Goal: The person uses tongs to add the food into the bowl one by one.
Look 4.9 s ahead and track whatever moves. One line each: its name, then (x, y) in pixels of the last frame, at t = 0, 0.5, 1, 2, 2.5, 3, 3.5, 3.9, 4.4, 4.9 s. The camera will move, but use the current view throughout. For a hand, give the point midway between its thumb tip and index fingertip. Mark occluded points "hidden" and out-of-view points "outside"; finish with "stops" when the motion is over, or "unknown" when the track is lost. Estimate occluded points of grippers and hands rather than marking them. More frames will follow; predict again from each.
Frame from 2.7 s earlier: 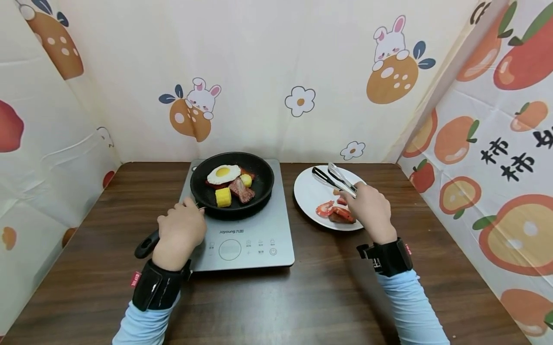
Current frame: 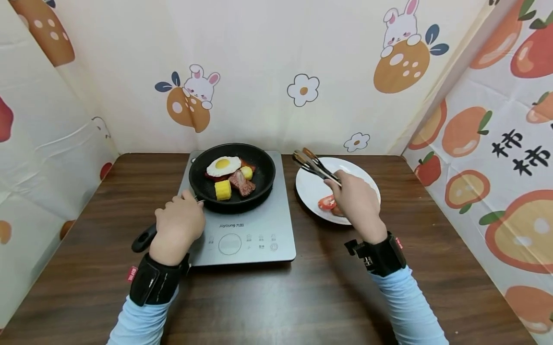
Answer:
metal tongs: (320, 170) (284, 172) (278, 176) (279, 171) (303, 176) (356, 186) (377, 206) (378, 208) (378, 206) (364, 194)
small orange-brown food piece: (302, 156) (262, 164) (257, 172) (257, 180) stops
yellow potato chunk: (358, 202) (358, 202) (358, 202) (358, 202) (358, 202) (358, 202) (358, 202) (360, 201) (361, 196) (345, 185)
right hand: (330, 184) (300, 186) (293, 187) (292, 184) (316, 188) (367, 204) (391, 226) (390, 226) (393, 225) (378, 212)

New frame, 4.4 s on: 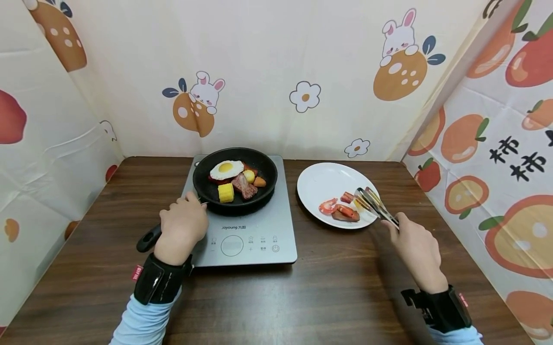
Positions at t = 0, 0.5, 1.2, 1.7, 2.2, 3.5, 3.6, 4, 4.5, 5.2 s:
metal tongs: (378, 209) (364, 197) (304, 173) (279, 170) (279, 172) (299, 183) (308, 185) (341, 195) (363, 212) (366, 208)
yellow potato chunk: (361, 198) (345, 188) (282, 167) (262, 168) stops
red and white shrimp: (347, 211) (347, 211) (347, 211) (347, 211) (347, 211) (347, 211) (347, 211) (347, 211) (347, 211) (343, 197)
right hand: (393, 228) (378, 215) (317, 189) (293, 184) (291, 185) (313, 199) (320, 201) (354, 209) (377, 227) (377, 224)

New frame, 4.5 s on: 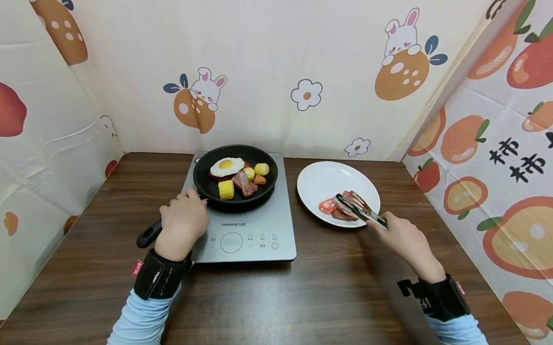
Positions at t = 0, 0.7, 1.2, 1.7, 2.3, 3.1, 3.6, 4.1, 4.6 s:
metal tongs: (363, 211) (365, 207) (366, 204) (362, 202) (340, 196) (298, 186) (254, 190) (237, 191) (228, 191)
red and white shrimp: (346, 208) (343, 196) (345, 194) (339, 188) (319, 181) (271, 172) (225, 177) (210, 179) (204, 181)
right hand: (376, 226) (377, 223) (379, 221) (375, 218) (355, 212) (316, 205) (271, 205) (252, 204) (240, 199)

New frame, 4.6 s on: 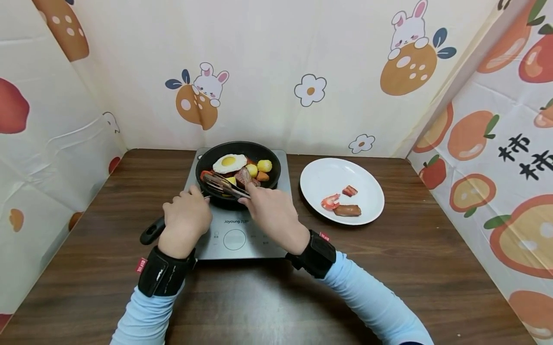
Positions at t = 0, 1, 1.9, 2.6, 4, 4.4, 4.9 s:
metal tongs: (231, 189) (233, 189) (259, 189) (288, 191) (341, 174) (360, 176) (367, 186)
red and white shrimp: (206, 178) (214, 188) stops
right hand: (242, 196) (248, 200) (273, 206) (301, 206) (352, 186) (370, 184) (375, 196)

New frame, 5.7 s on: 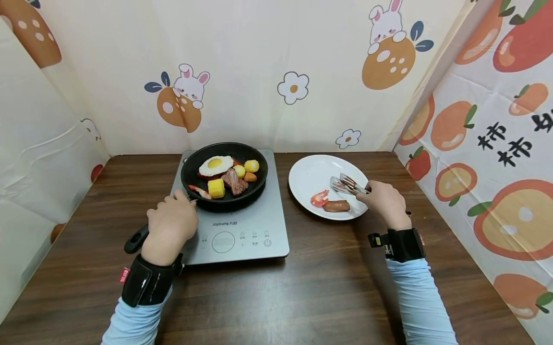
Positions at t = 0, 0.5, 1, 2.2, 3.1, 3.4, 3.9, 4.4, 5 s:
metal tongs: (353, 187) (351, 185) (344, 177) (261, 165) (220, 174) (219, 175) (221, 177) (227, 180) (253, 183)
small bacon piece: (340, 185) (338, 182) (330, 172) (239, 159) (200, 175) (200, 182) stops
right hand: (364, 197) (360, 194) (355, 190) (274, 175) (234, 183) (234, 184) (237, 186) (243, 188) (264, 191)

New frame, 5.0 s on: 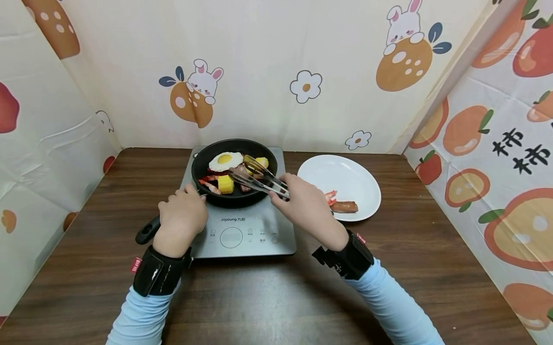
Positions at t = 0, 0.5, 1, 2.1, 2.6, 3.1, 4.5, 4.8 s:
metal tongs: (264, 180) (304, 182) (338, 199) (347, 208) (346, 202) (341, 195) (280, 156) (269, 155)
pink and white shrimp: (331, 197) (331, 197) (331, 197) (329, 197) (328, 189) (323, 179) (258, 149) (256, 153)
right hand: (274, 189) (314, 192) (351, 212) (358, 220) (357, 217) (354, 212) (291, 167) (279, 165)

